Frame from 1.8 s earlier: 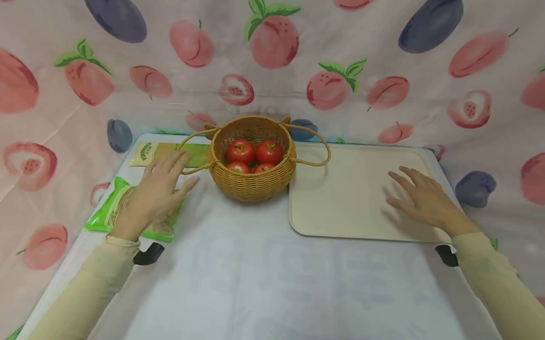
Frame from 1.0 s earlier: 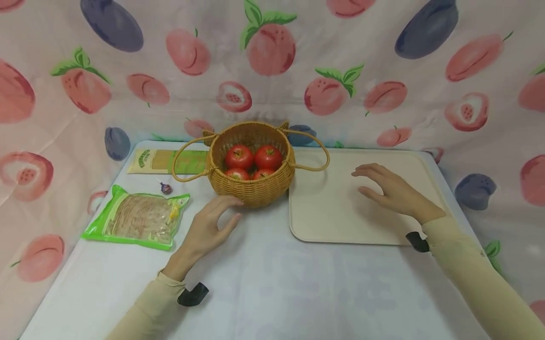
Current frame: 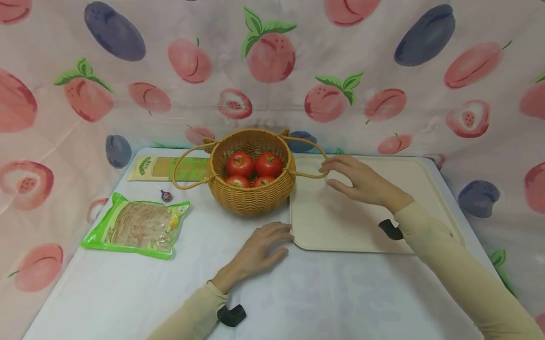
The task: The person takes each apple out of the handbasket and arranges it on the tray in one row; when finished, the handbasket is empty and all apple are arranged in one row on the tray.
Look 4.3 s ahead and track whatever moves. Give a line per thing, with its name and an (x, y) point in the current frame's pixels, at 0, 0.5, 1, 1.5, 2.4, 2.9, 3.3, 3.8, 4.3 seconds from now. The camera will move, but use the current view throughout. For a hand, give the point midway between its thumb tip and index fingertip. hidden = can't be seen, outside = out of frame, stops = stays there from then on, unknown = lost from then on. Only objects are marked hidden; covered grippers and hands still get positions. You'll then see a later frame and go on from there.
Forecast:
right hand: (326, 179) (304, 172) (280, 169) (271, 175) (262, 192) (261, 192) (262, 192) (261, 191) (258, 192)

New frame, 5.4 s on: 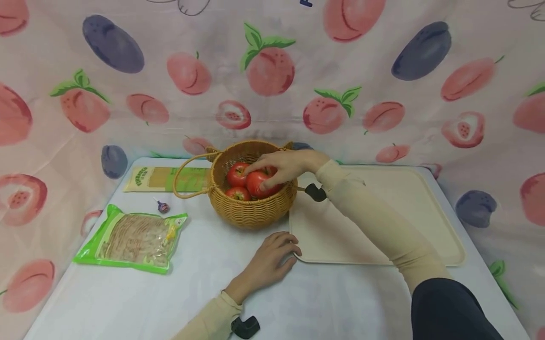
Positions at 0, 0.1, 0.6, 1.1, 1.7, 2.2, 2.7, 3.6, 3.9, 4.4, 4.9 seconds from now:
red apple: (261, 184) (261, 183) (269, 175) (281, 168) (302, 164) (320, 164) (333, 167) (346, 171) (350, 174) (348, 184) (345, 188)
right hand: (254, 181) (254, 179) (263, 169) (276, 164) (296, 162) (315, 164) (327, 166) (340, 168) (343, 171) (340, 180) (339, 184)

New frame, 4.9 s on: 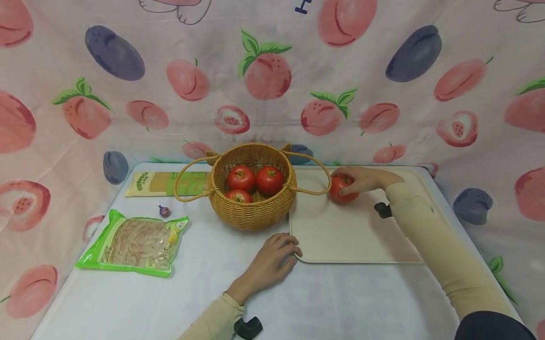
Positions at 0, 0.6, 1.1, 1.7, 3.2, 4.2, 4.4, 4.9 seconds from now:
right hand: (337, 184) (334, 183) (336, 177) (327, 164) (281, 165) (266, 180) (266, 182) (264, 185)

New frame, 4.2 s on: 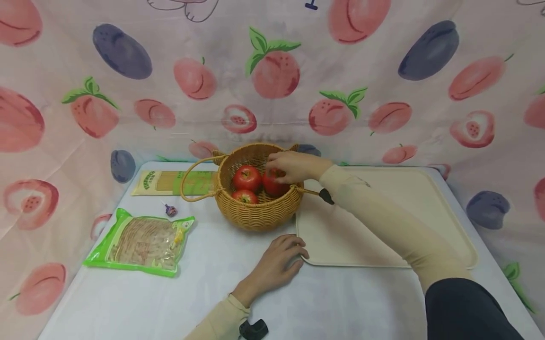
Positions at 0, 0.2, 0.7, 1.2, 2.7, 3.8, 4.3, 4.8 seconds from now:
red apple: (275, 182) (275, 182) (275, 183) (274, 184) (270, 189) (266, 186) (264, 182) (265, 176)
right hand: (273, 181) (273, 182) (271, 185) (269, 190) (266, 193) (260, 188) (260, 182) (260, 175)

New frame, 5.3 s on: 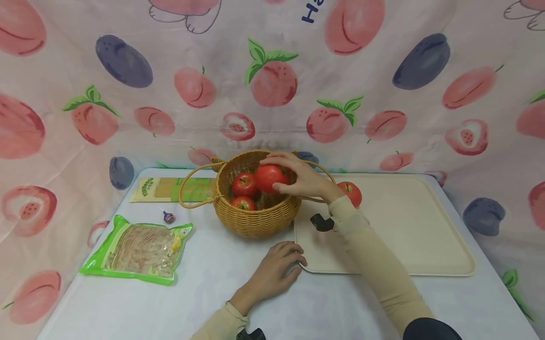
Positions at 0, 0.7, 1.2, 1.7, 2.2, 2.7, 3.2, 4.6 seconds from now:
red apple: (272, 178) (293, 173) (315, 181) (330, 185) (343, 189) (352, 188) (361, 188) (377, 190)
right hand: (269, 176) (291, 169) (312, 177) (328, 182) (340, 186) (348, 186) (356, 184) (373, 184)

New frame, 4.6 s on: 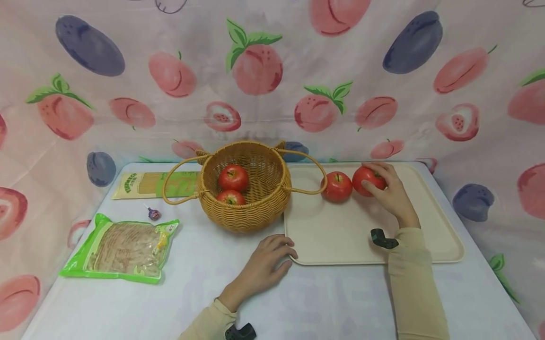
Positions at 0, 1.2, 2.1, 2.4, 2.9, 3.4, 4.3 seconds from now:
right hand: (363, 174) (364, 172) (367, 168) (364, 165) (344, 164) (320, 169) (284, 174)

